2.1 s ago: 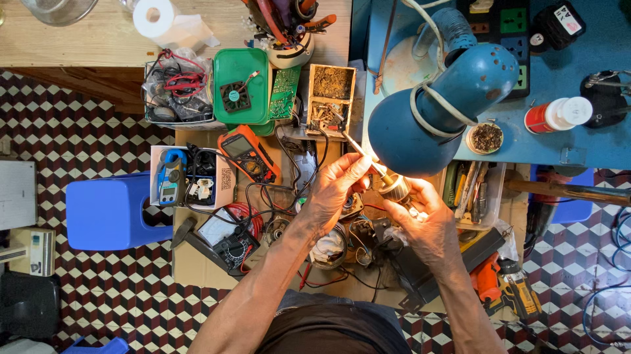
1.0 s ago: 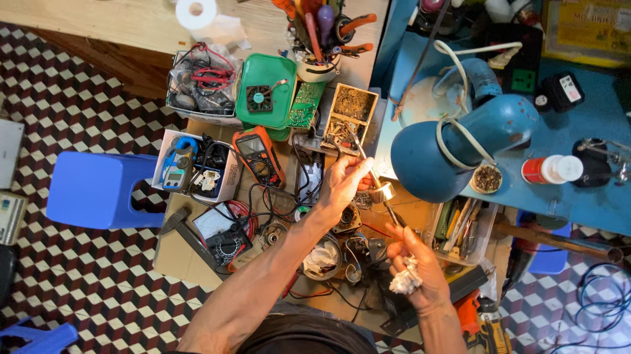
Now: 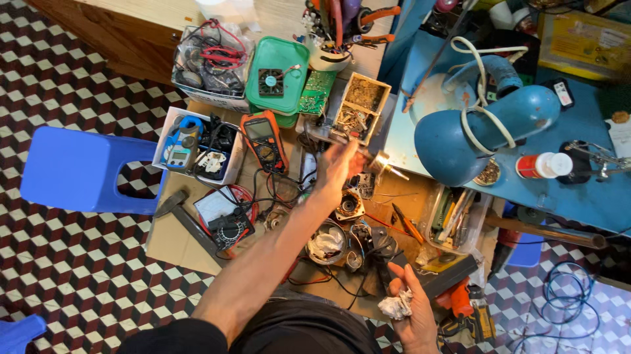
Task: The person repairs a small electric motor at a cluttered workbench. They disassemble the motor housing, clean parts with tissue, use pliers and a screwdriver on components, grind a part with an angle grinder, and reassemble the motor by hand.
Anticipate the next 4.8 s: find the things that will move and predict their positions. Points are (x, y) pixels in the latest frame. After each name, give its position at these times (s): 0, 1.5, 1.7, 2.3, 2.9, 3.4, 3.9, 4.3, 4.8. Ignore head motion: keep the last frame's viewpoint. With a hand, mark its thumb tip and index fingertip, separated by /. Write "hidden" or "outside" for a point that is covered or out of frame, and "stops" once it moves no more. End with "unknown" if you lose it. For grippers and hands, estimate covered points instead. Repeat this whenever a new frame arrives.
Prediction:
metal motor rotor with shaft: (380, 162) (406, 199) (428, 210) (438, 235) stops
crumpled white tissue: (396, 306) (405, 303) (408, 315) (436, 301) (370, 282) (338, 288) (364, 331) (352, 331) (395, 269)
round metal motor end cover: (276, 220) (276, 220) (276, 220) (276, 220) (276, 220) (276, 220) (276, 220) (263, 227) (356, 215)
left hand: (357, 139)/(358, 144) (398, 176)/(401, 181) (422, 186)/(423, 191) (428, 221)/(435, 230) (355, 265)/(359, 259) (318, 320)/(322, 291) (285, 243)/(267, 204) (268, 246)/(250, 209) (361, 246)/(357, 193)
right hand: (411, 269)/(392, 266) (415, 300)/(410, 290) (418, 312)/(411, 302) (458, 302)/(442, 291) (380, 290)/(376, 270) (346, 278)/(337, 261) (368, 322)/(369, 306) (356, 320)/(353, 304) (402, 257)/(397, 247)

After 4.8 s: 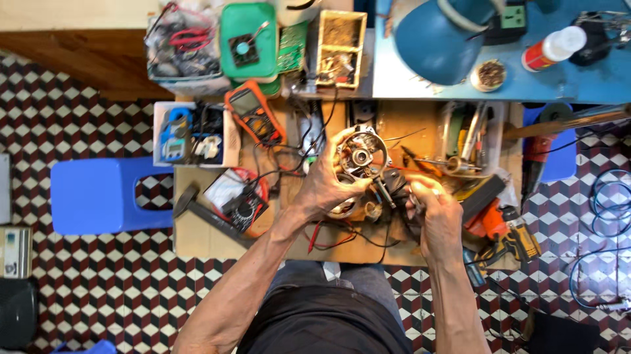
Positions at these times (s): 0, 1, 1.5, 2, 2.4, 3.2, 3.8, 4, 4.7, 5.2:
crumpled white tissue: (414, 200) (437, 133) (436, 130) (434, 127) (428, 131) (422, 136) stops
round metal motor end cover: (361, 156) (394, 121) (391, 121) (391, 122) (390, 124) (389, 125) stops
left hand: (370, 181)/(354, 130) (402, 131)/(396, 91) (393, 132)/(388, 89) (391, 129)/(385, 91) (389, 128)/(382, 91) (387, 120)/(382, 93) (388, 120)/(382, 93) (388, 119)/(383, 92) (385, 120)/(380, 94) (387, 118)/(387, 98)
right hand: (418, 185)/(410, 177) (424, 118)/(414, 116) (414, 121)/(410, 112) (414, 120)/(410, 111) (410, 127)/(409, 117) (404, 134)/(405, 121) (405, 137)/(406, 123) (406, 137)/(406, 124) stops

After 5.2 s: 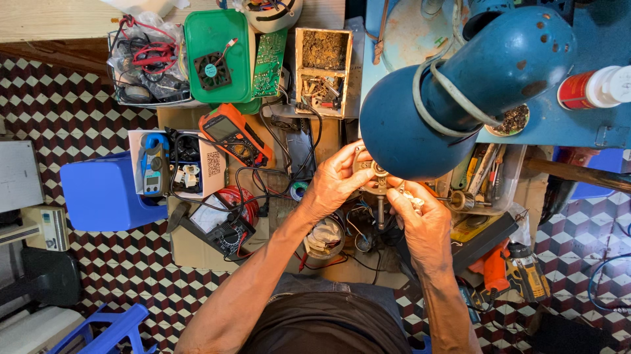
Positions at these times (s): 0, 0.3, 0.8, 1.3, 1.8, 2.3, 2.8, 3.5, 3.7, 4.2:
left hand: (371, 171)/(375, 140) (370, 170)/(373, 143) (371, 173)/(370, 146) (370, 170)/(370, 144) (369, 169)/(371, 143) (368, 169)/(368, 145) (367, 169)/(370, 148) (368, 166)/(369, 148) (368, 169)/(369, 153) (370, 170)/(370, 159)

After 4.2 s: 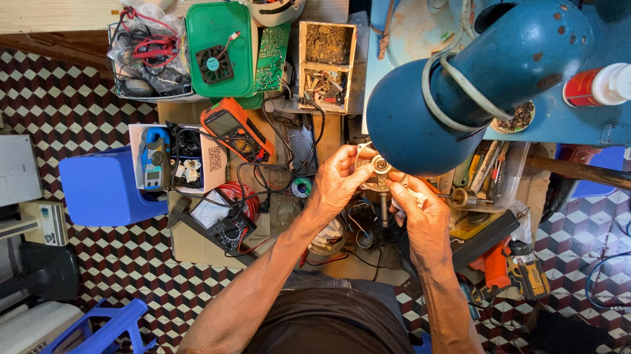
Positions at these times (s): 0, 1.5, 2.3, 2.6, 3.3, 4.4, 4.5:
crumpled white tissue: (417, 198) (409, 196) (393, 203) (392, 203) (402, 207) (389, 213) (387, 215)
round metal motor end cover: (380, 165) (377, 165) (365, 165) (364, 167) (377, 170) (367, 171) (366, 173)
left hand: (373, 166)/(373, 155) (367, 163)/(373, 156) (364, 165)/(369, 153) (366, 167)/(367, 155) (361, 169)/(369, 159) (341, 157)/(373, 151) (338, 161)/(368, 150)
right hand: (397, 188)/(389, 174) (387, 188)/(385, 174) (371, 195)/(381, 180) (372, 194)/(379, 178) (390, 193)/(383, 181) (377, 198)/(367, 191) (373, 200)/(364, 192)

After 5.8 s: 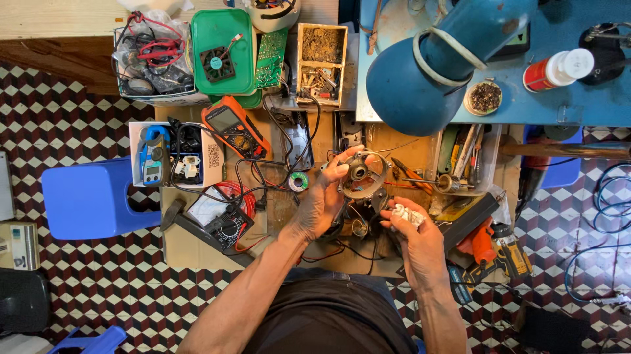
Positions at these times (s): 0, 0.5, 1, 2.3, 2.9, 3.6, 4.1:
crumpled white tissue: (407, 215) (408, 234) (416, 269) (407, 204) (349, 192) (288, 213) (285, 211)
round metal motor end cover: (361, 173) (336, 182) (319, 217) (348, 240) (239, 212) (200, 205) (207, 209)
left hand: (342, 168)/(359, 148) (310, 176)/(332, 165) (293, 202)/(327, 205) (322, 235)/(344, 224) (218, 217)/(235, 197) (171, 211)/(190, 190) (180, 216)/(203, 200)
right hand: (397, 215)/(396, 199) (405, 234)/(402, 229) (412, 276)/(412, 270) (417, 221)/(406, 211) (345, 221)/(343, 199) (268, 234)/(275, 224) (265, 235)/(271, 221)

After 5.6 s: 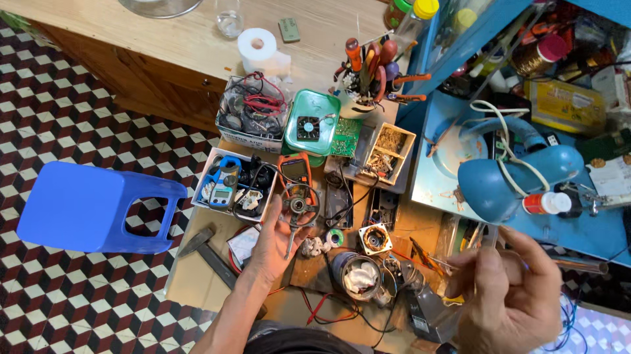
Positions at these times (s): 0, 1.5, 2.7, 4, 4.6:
round metal motor end cover: (299, 206) (364, 281) (420, 239) (398, 213) (389, 214)
orange-handled pliers: (425, 258) (425, 258) (489, 281) (440, 247) (425, 259)
left hand: (276, 205)/(296, 201) (344, 279)/(358, 277) (422, 246)/(416, 226) (399, 214)/(389, 206) (391, 214)/(377, 201)
right hand: (491, 264)/(508, 242) (475, 270)/(470, 265) (483, 281)/(471, 279) (435, 247)/(424, 246) (423, 262)/(409, 260)

